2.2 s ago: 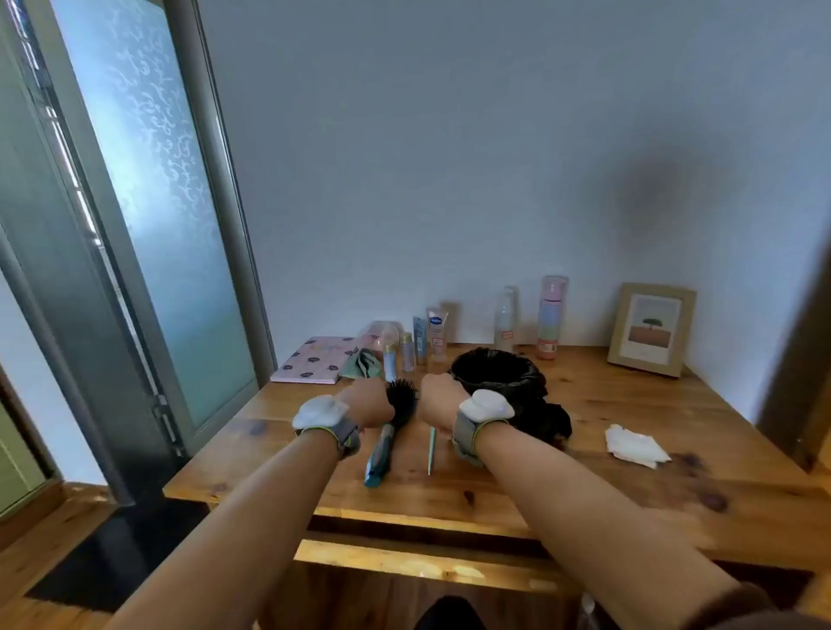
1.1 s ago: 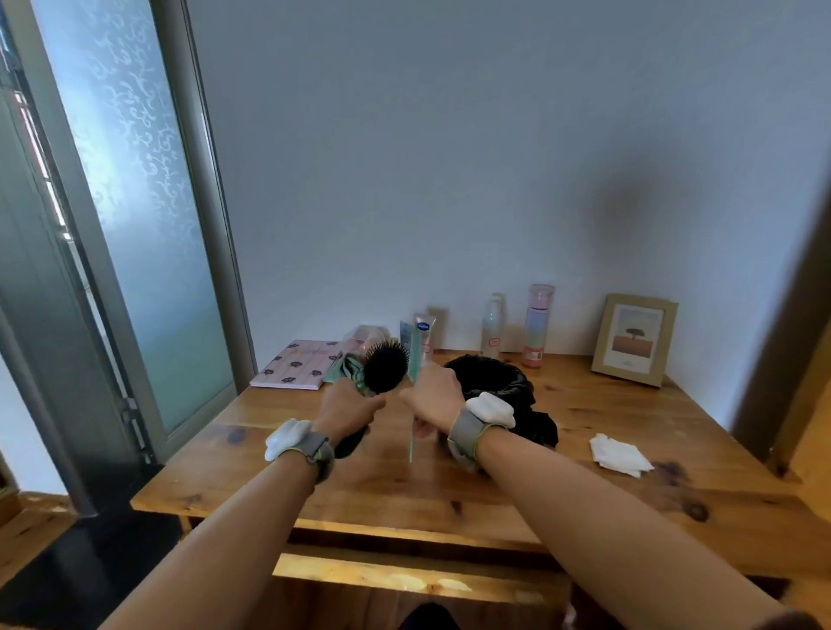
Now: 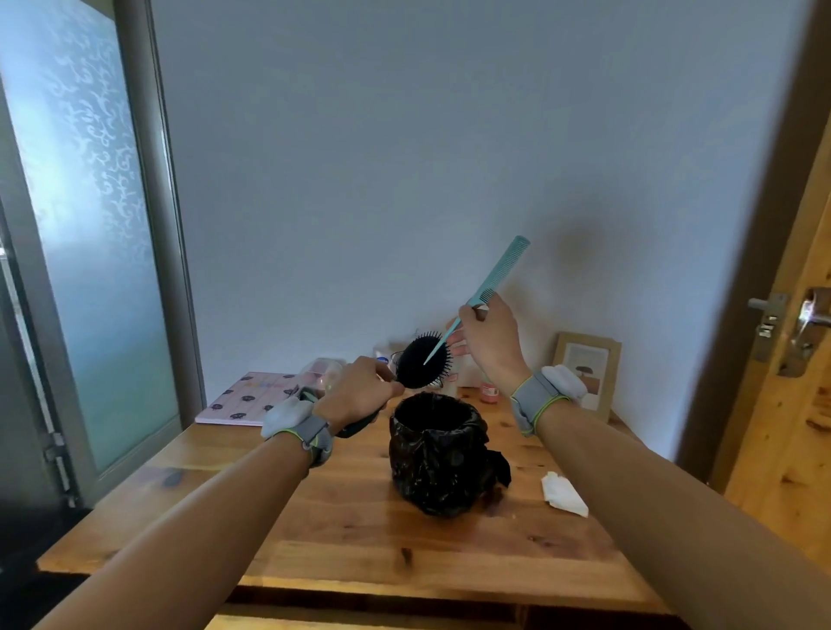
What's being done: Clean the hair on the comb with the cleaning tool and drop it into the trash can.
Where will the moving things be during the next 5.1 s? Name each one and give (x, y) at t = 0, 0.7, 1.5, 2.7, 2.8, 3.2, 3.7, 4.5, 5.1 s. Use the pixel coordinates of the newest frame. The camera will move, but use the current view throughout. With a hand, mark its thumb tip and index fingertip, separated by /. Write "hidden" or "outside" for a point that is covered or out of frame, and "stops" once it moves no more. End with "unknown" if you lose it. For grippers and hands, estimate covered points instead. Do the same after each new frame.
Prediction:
dark teal hairbrush: (408, 370) (413, 380) (416, 392) (414, 382) (415, 384) (410, 387) (414, 384) stops
light teal tail comb: (480, 295) (445, 303) (475, 319) (477, 314) (457, 322) (452, 326) (463, 305) (419, 335) (439, 347)
left hand: (400, 385)/(397, 389) (403, 391)/(396, 404) (406, 407)/(387, 417) (403, 406)/(391, 415) (403, 406)/(396, 413) (404, 410)/(400, 395) (404, 403)/(403, 369) (413, 396)/(411, 361) (407, 396)/(394, 374)
right hand: (468, 311)/(466, 309) (433, 324)/(431, 319) (463, 338)/(461, 340) (454, 329)/(451, 327) (440, 334)/(437, 330) (438, 344)/(436, 343) (452, 318)/(450, 324) (412, 365)/(425, 359) (428, 368)/(437, 380)

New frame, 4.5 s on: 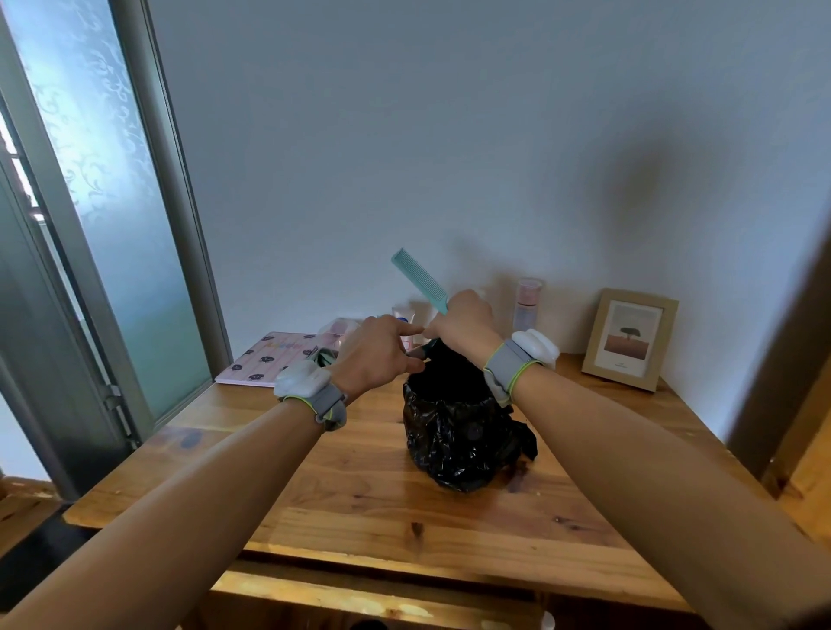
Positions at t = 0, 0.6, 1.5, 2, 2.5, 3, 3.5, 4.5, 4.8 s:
dark teal hairbrush: (427, 351) (430, 346) (420, 350) (429, 344) (422, 338) (424, 344) (419, 339) (422, 337) (434, 333)
light teal tail comb: (434, 295) (456, 308) (444, 312) (478, 270) (455, 323) (500, 269) (459, 325) (491, 292) (495, 298)
left hand: (426, 363)/(426, 324) (421, 363)/(408, 338) (416, 355)/(410, 356) (417, 357)/(413, 360) (410, 355)/(405, 353) (412, 360)/(405, 354) (405, 357)/(402, 347) (408, 352)/(405, 344) (421, 355)/(417, 343)
right hand: (426, 328)/(441, 321) (444, 332)/(454, 345) (427, 326)/(433, 346) (459, 283)/(454, 302) (443, 337)/(451, 352) (472, 278)/(467, 286) (438, 342)/(441, 345) (466, 301)/(470, 322) (463, 304)/(461, 319)

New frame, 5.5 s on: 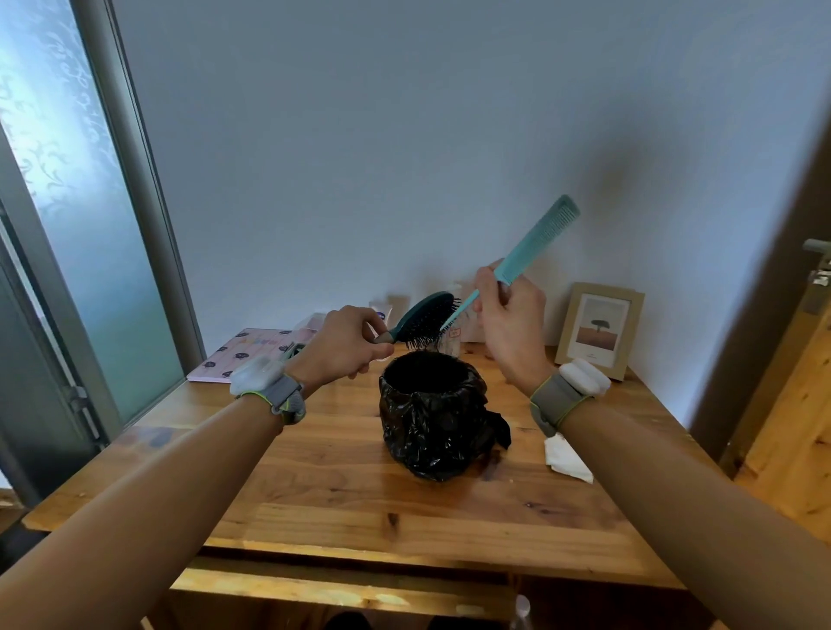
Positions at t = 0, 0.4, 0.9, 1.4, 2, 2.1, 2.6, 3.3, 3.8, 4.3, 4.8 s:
dark teal hairbrush: (404, 329) (391, 322) (387, 327) (384, 323) (388, 324) (387, 326) (390, 320) (393, 320) (387, 318) (385, 311) (385, 321)
light teal tail comb: (512, 266) (451, 308) (484, 262) (435, 320) (482, 282) (471, 290) (431, 343) (455, 313) (461, 318) (443, 346) (483, 264)
left hand: (390, 349)/(383, 339) (380, 342)/(373, 332) (371, 347)/(365, 340) (369, 342)/(365, 335) (371, 344)/(366, 335) (370, 346)/(366, 336) (375, 340)/(370, 331) (378, 340)/(375, 333) (373, 336)/(370, 331) (372, 330)/(369, 324) (371, 338)/(366, 334)
right hand: (483, 269)/(475, 293) (426, 317)/(426, 324) (458, 268)/(458, 298) (408, 333)/(405, 341) (458, 281)/(451, 300) (447, 291)/(444, 311) (408, 363)/(411, 374) (428, 319)/(428, 332) (434, 326)/(444, 345) (422, 363)/(438, 364) (453, 280)/(458, 299)

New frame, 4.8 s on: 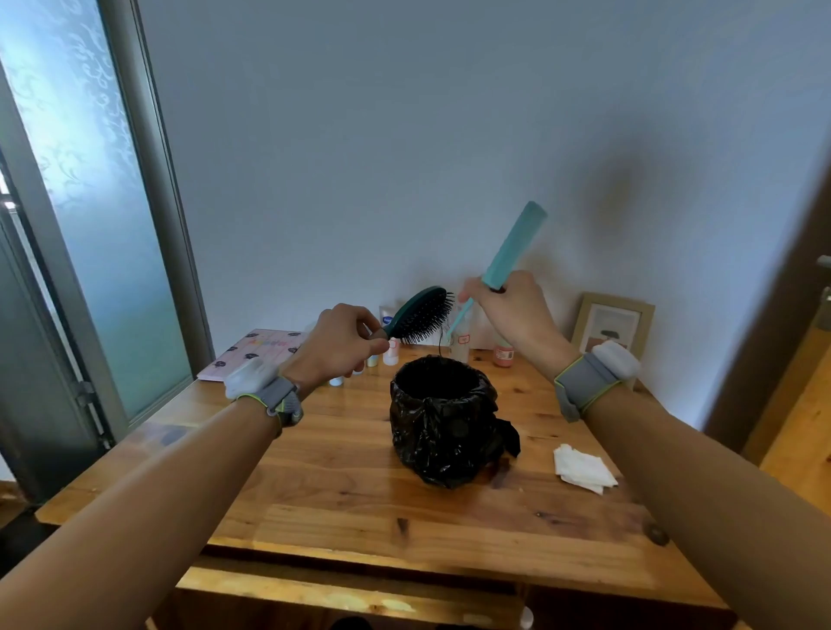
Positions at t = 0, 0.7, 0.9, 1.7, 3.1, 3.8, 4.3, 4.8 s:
light teal tail comb: (499, 273) (488, 285) (535, 254) (465, 330) (524, 302) (506, 281) (543, 289) (499, 283)
left hand: (385, 342)/(380, 338) (379, 346)/(376, 338) (379, 348)/(378, 340) (382, 345)/(379, 335) (378, 347)/(376, 332) (378, 346)/(383, 332) (379, 348)/(380, 334) (367, 353)/(372, 337)
right hand: (468, 288)/(472, 306) (469, 292)/(465, 322) (510, 255)/(493, 281) (443, 343)/(447, 355) (512, 299)/(500, 315) (497, 279)/(489, 290) (529, 280)/(517, 289) (487, 275)/(476, 281)

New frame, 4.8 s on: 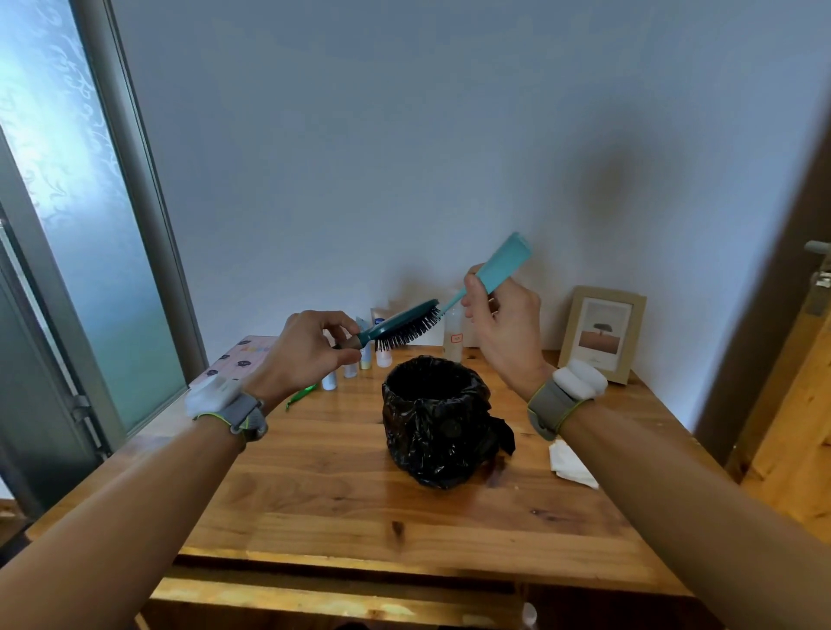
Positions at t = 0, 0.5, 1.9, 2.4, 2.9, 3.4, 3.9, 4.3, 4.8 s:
light teal tail comb: (484, 281) (472, 321) (464, 357) (474, 296) (464, 341) (512, 281) (443, 331) (540, 285) (499, 282)
left hand: (356, 356)/(360, 340) (363, 354)/(366, 337) (369, 348)/(370, 333) (374, 352)/(377, 335) (367, 346)/(368, 331) (368, 347)/(369, 332) (377, 347)/(375, 330) (373, 352)/(371, 336) (381, 350)/(378, 335)
right hand: (472, 274)/(462, 280) (456, 322)/(453, 328) (449, 363)/(463, 374) (457, 297)/(450, 307) (448, 345)/(460, 363) (488, 276)/(476, 284) (422, 332)/(419, 330) (533, 281)/(512, 291) (484, 283)/(476, 293)

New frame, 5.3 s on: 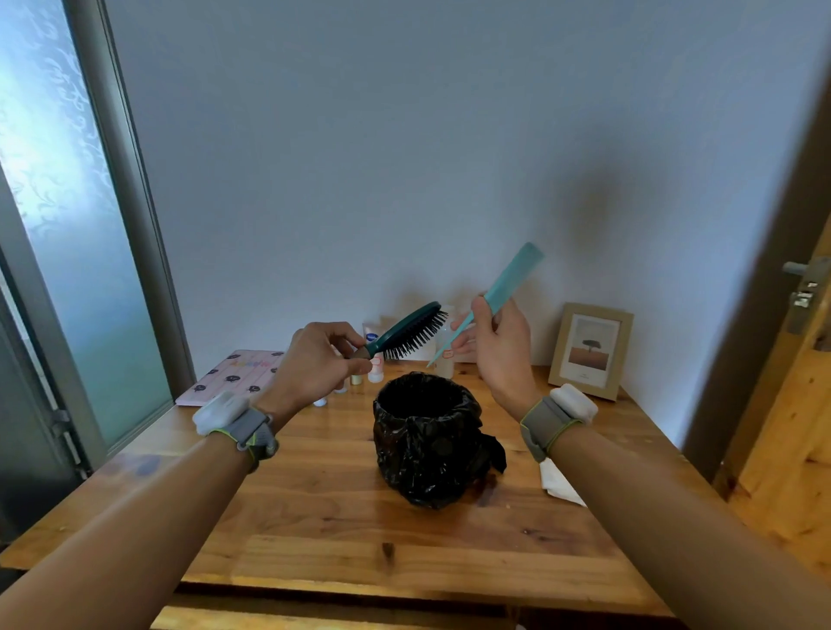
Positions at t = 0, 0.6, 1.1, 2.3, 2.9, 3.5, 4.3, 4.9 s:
light teal tail comb: (493, 299) (429, 328) (479, 307) (472, 317) (520, 291) (493, 299) (463, 326) (491, 318)
right hand: (479, 297)/(472, 305) (415, 332)/(410, 336) (455, 304)/(447, 309) (453, 314)/(447, 316) (507, 287)/(492, 300) (476, 300)/(464, 316) (442, 322)/(437, 322) (473, 319)/(466, 327)

